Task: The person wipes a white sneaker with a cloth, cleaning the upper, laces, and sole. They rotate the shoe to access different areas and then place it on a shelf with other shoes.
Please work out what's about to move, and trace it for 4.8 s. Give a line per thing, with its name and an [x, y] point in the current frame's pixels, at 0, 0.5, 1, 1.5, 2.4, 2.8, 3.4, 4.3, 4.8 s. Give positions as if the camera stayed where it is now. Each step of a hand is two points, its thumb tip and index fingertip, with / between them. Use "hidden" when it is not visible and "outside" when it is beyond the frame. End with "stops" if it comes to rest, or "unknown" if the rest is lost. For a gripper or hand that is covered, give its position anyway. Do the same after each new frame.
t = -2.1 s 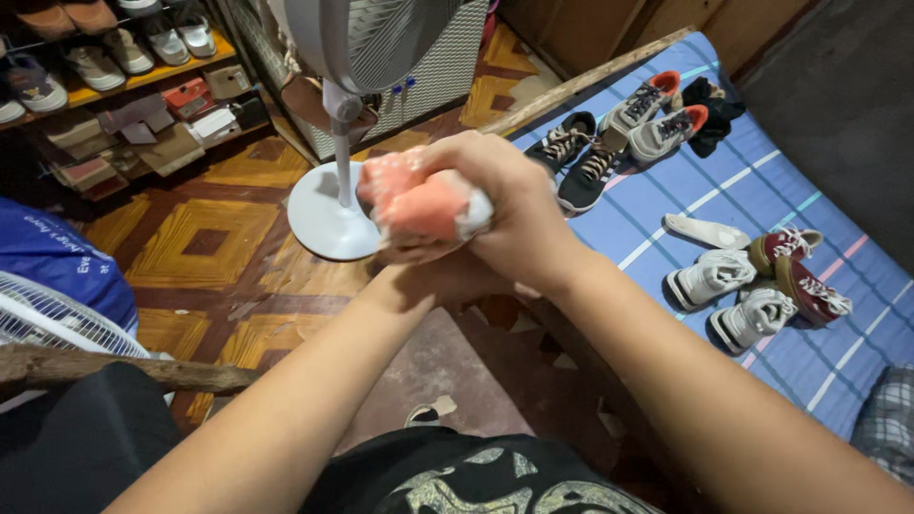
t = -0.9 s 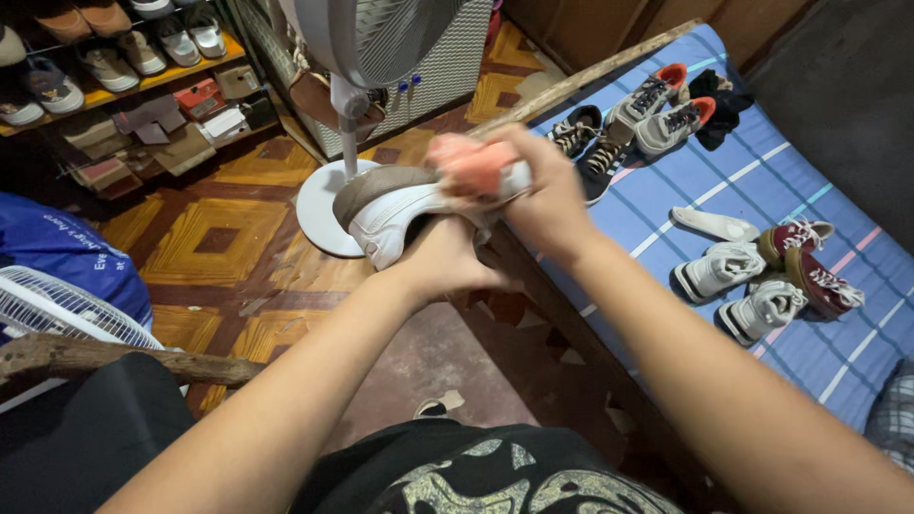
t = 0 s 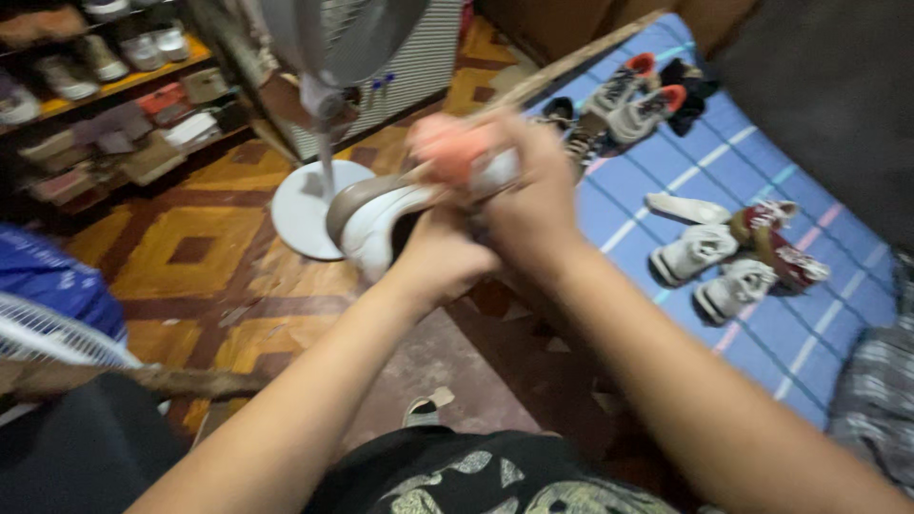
white sneaker with brown sole: [393, 217] [540, 212] [618, 183] [616, 130] [596, 183] [553, 108] [471, 79] [478, 144] [515, 190]
orange patterned cloth: [460, 154] [663, 134] [771, 63] [790, 203] [674, 56] [616, 201] [603, 194] [657, 254] [635, 216]
left hand: [507, 258]/[519, 196] [508, 175]/[557, 187] [564, 171]/[609, 152] [576, 119]/[606, 90] [547, 157]/[587, 141] [523, 145]/[554, 132] [447, 98]/[471, 68] [413, 145]/[421, 103] [560, 192]/[546, 223]
right hand: [446, 183]/[469, 144] [642, 129]/[678, 102] [737, 58]/[797, 39] [734, 218]/[796, 181] [668, 64]/[707, 36] [619, 219]/[640, 185] [601, 203]/[617, 166] [619, 215]/[626, 172] [635, 182]/[617, 176]

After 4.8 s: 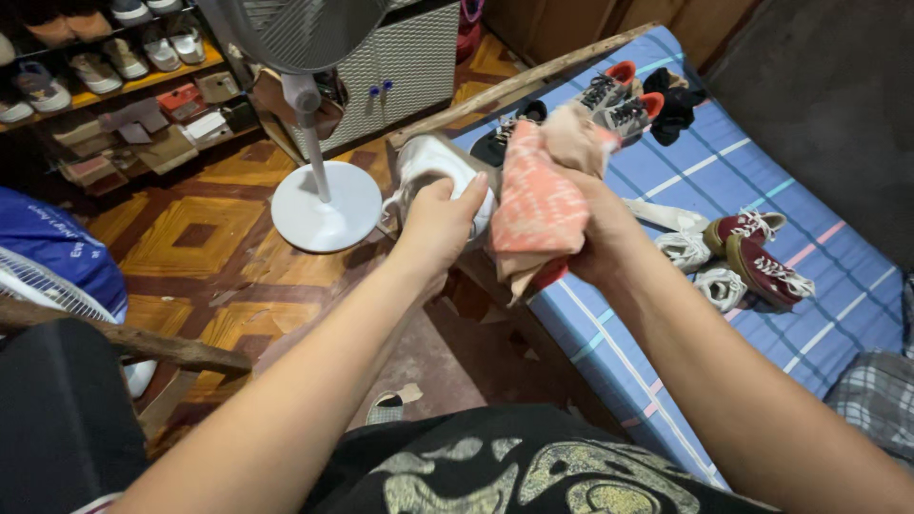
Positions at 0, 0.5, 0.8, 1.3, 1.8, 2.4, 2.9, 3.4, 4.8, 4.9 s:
white sneaker with brown sole: [440, 174] [499, 181] [480, 147] [483, 163] [486, 181] [496, 230] [450, 230] [319, 189] [333, 158] [390, 187]
orange patterned cloth: [546, 200] [521, 112] [513, 201] [520, 191] [568, 193] [606, 220] [535, 199] [365, 174] [357, 199] [452, 152]
left hand: [481, 177]/[475, 209] [524, 172]/[532, 203] [450, 117]/[467, 131] [518, 130]/[536, 129] [524, 171]/[546, 156] [483, 241]/[502, 216] [430, 204]/[460, 189] [320, 156]/[352, 136] [361, 164]/[387, 149] [380, 169]/[406, 151]
right hand: [541, 164]/[530, 160] [526, 127]/[528, 99] [514, 232]/[530, 183] [515, 201]/[544, 161] [552, 204]/[599, 170] [584, 232]/[600, 209] [523, 225]/[547, 178] [356, 188]/[372, 135] [362, 206]/[367, 167] [440, 173]/[468, 128]

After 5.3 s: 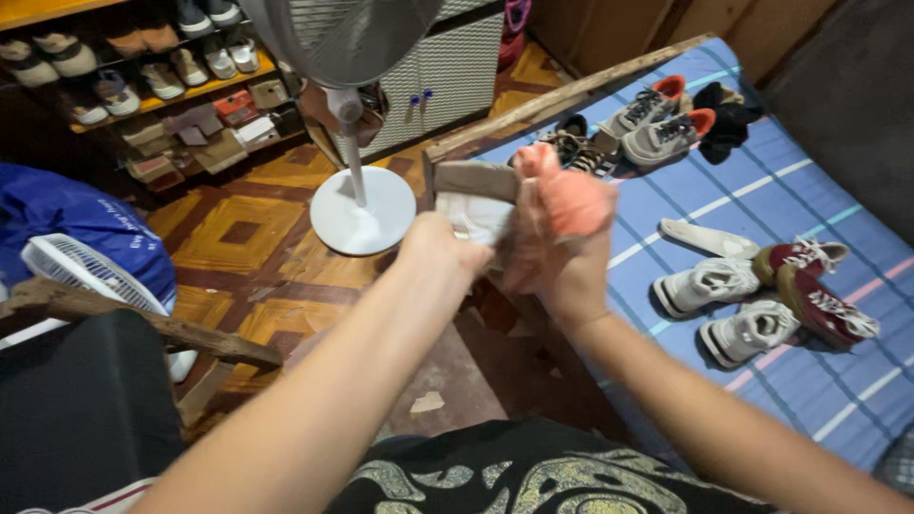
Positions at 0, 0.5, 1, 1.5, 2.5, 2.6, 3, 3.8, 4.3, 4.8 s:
white sneaker with brown sole: [478, 203] [499, 221] [526, 209] [539, 254] [541, 286] [560, 299] [536, 206] [526, 157] [507, 173] [394, 201]
orange patterned cloth: [560, 207] [464, 106] [520, 100] [550, 134] [553, 186] [574, 195] [583, 178] [611, 201] [653, 117] [437, 120]
left hand: [446, 196]/[475, 182] [470, 166]/[484, 179] [502, 141]/[514, 178] [532, 187]/[528, 218] [555, 226]/[536, 246] [576, 243]/[555, 262] [574, 263]/[545, 261] [538, 146]/[553, 152] [491, 147]/[520, 147] [305, 152]/[430, 109]
right hand: [532, 200]/[543, 174] [487, 130]/[494, 97] [512, 110]/[511, 105] [532, 137]/[542, 121] [560, 210]/[571, 185] [564, 206]/[579, 191] [551, 215]/[596, 181] [552, 221]/[630, 182] [622, 90]/[707, 43] [462, 150]/[441, 105]

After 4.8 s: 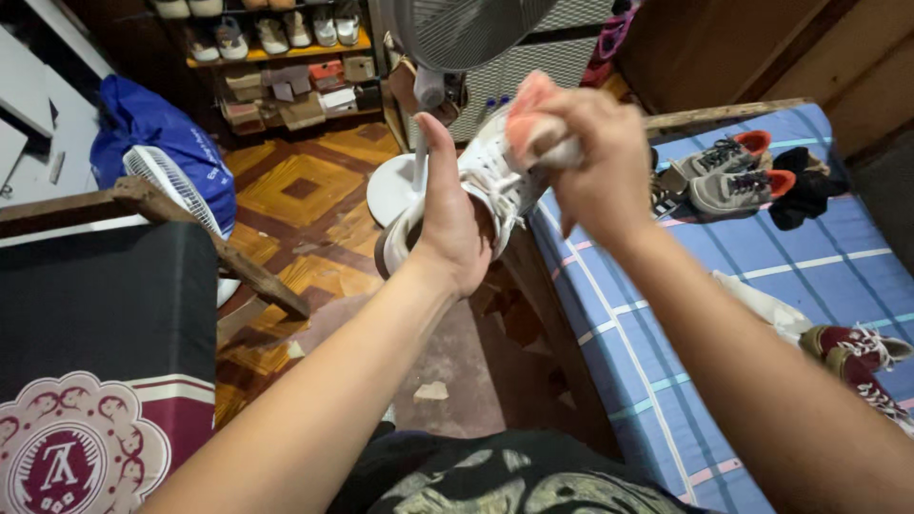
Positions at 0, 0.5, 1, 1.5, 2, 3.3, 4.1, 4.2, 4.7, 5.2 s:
white sneaker with brown sole: [478, 186] [447, 173] [414, 166] [431, 179] [442, 198] [434, 216] [392, 187] [396, 199] [388, 203] [434, 189]
orange patterned cloth: [536, 126] [556, 112] [540, 123] [561, 159] [557, 202] [484, 211] [406, 200] [429, 194] [440, 186] [444, 155]
left hand: [419, 120]/[533, 113] [503, 171]/[528, 157] [472, 206]/[501, 178] [494, 269]/[503, 223] [537, 345]/[558, 278] [561, 366]/[579, 280] [501, 322]/[536, 248] [497, 326]/[519, 251] [487, 298]/[502, 230] [352, 113]/[466, 143]
right hand: [550, 158]/[544, 112] [565, 137]/[548, 94] [531, 141]/[524, 105] [564, 198]/[561, 152] [593, 182]/[582, 117] [507, 245]/[490, 231] [445, 219]/[409, 172] [450, 214]/[424, 178] [445, 213]/[430, 174] [460, 181]/[454, 134]

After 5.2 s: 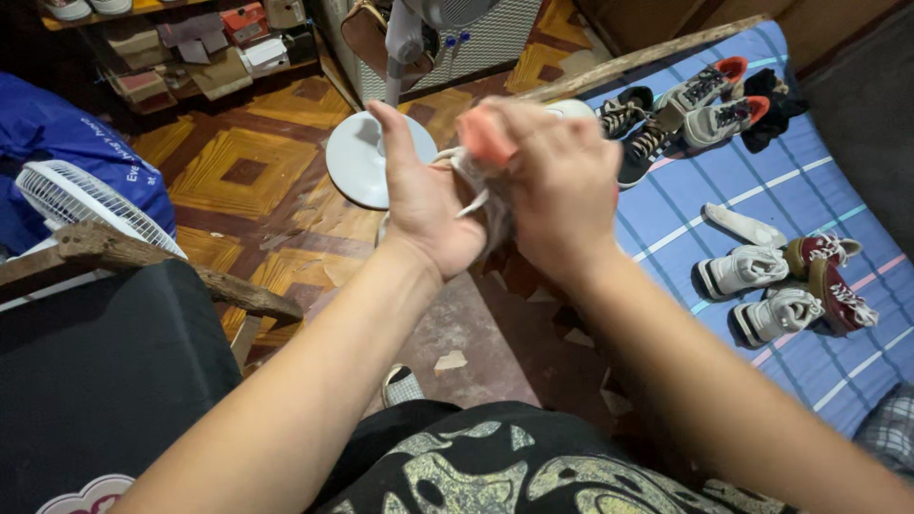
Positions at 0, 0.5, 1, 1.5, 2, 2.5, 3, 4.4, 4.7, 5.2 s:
white sneaker with brown sole: [478, 186] [497, 177] [537, 138] [597, 125] [702, 159] [741, 180] [710, 197] [539, 167] [417, 139] [183, 5]
orange patterned cloth: [486, 143] [531, 123] [571, 147] [660, 182] [817, 250] [872, 261] [831, 242] [681, 283] [681, 283] hidden
left hand: [362, 102]/[509, 125] [426, 134]/[507, 128] [477, 134]/[533, 118] [530, 133]/[564, 111] [644, 164]/[680, 138] [678, 186]/[717, 168] [673, 192]/[727, 180] [491, 159]/[527, 137] [363, 125]/[392, 93] outside/[195, 4]
right hand: [504, 171]/[500, 118] [548, 147]/[548, 108] [560, 170]/[590, 122] [617, 202]/[671, 155] [757, 249]/[816, 216] [798, 266]/[860, 245] [772, 240]/[823, 220] [600, 276]/[574, 255] [452, 234]/[444, 239] [233, 67]/[221, 94]

